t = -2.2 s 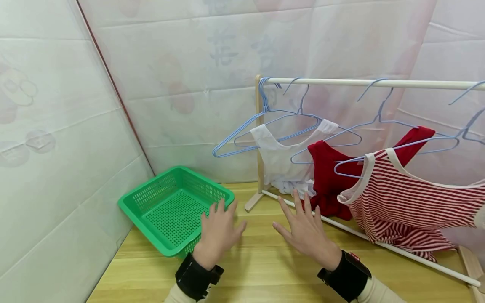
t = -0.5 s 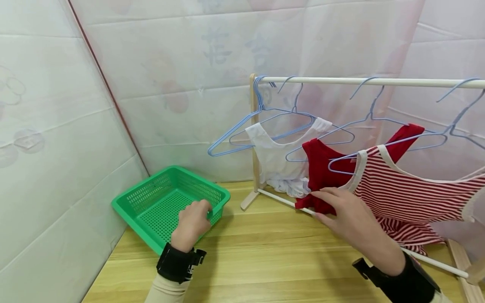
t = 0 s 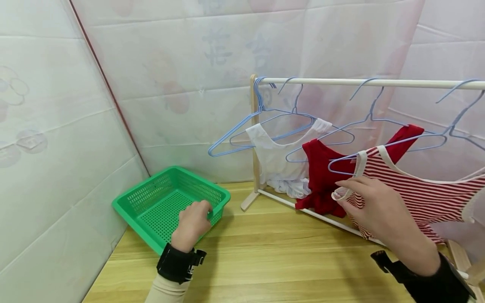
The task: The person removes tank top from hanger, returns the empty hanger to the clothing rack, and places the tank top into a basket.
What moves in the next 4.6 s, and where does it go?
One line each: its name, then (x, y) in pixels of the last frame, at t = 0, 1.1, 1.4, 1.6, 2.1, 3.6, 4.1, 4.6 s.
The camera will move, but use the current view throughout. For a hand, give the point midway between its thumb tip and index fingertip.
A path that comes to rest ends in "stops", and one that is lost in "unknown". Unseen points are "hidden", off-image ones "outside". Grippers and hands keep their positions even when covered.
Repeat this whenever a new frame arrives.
light blue wire hanger: (445, 147) (445, 147) (445, 147) (445, 147) (447, 142) (461, 134) (464, 131) (466, 128)
right hand: (344, 197) (429, 157) (438, 150) (446, 144) (456, 130) (470, 114) unknown

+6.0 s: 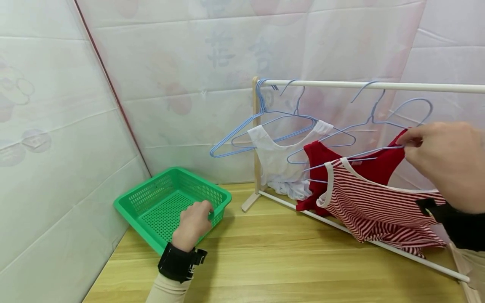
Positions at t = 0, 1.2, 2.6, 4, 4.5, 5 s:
red and white striped tank top: (383, 209) (356, 205) (321, 216) (319, 227) stops
light blue wire hanger: (405, 157) (349, 157) (310, 177) (306, 197) stops
left hand: (212, 218) (212, 219) (212, 219) (212, 219) (225, 211) (259, 209)
right hand: (410, 146) (350, 139) (312, 160) (307, 184) (306, 186) (305, 188)

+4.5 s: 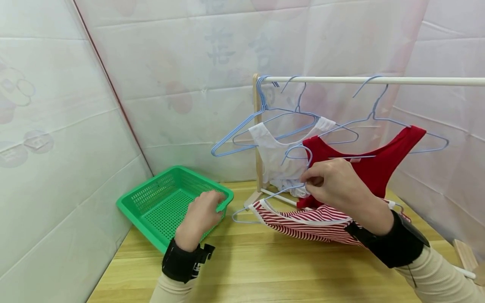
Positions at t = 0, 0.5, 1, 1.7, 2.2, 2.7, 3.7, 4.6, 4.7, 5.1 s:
red and white striped tank top: (321, 226) (321, 227) (320, 227) (321, 223) (323, 220) (323, 219) (318, 217) (312, 225) stops
light blue wire hanger: (308, 196) (306, 197) (306, 196) (315, 191) (323, 185) (325, 182) (326, 172) (307, 171) (306, 169) (303, 161)
left hand: (227, 209) (261, 207) (266, 209) (259, 210) (253, 208) (248, 208) (240, 207) (247, 211) stops
right hand: (308, 184) (307, 185) (307, 184) (315, 178) (328, 170) (329, 168) (328, 157) (309, 156) (308, 154) (304, 145)

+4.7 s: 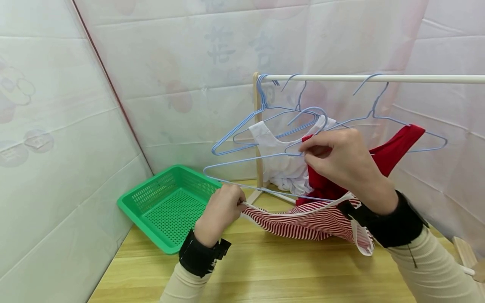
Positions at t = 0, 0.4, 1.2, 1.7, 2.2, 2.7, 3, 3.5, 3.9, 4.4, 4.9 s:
red and white striped tank top: (312, 223) (312, 224) (323, 229) stops
light blue wire hanger: (306, 167) (303, 159) (315, 154) (326, 154) (348, 154) (370, 154) (381, 154) (398, 153) (416, 145) (431, 131) (436, 125)
right hand: (309, 152) (305, 143) (319, 134) (329, 134) (352, 137) (374, 135) (387, 133) (406, 132) (422, 123) (440, 107) (442, 98)

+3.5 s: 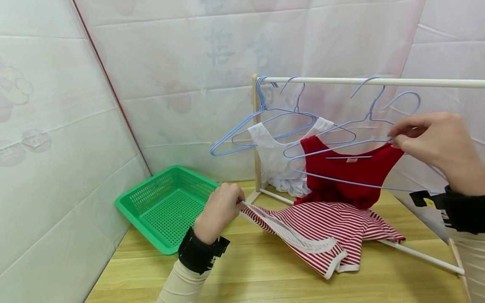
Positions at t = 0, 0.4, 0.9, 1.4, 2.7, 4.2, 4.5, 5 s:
light blue wire hanger: (394, 155) (412, 148) (427, 134) (431, 128) (417, 143) (403, 142) stops
left hand: (247, 207) (247, 208) (247, 207) (247, 207) (242, 203) (242, 206) (237, 209) (223, 214)
right hand: (402, 134) (418, 126) (436, 111) (437, 101) (425, 118) (383, 146) (374, 150) (365, 161)

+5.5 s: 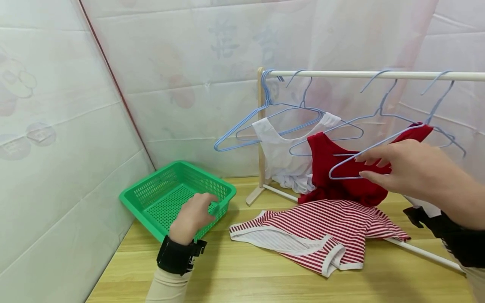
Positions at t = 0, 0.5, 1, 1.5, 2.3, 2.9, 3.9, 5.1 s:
red and white striped tank top: (325, 230) (325, 230) (325, 230) (325, 230) (324, 232) (323, 234) (317, 227) (300, 214)
right hand: (367, 171) (358, 185) (344, 200) (332, 214) unknown

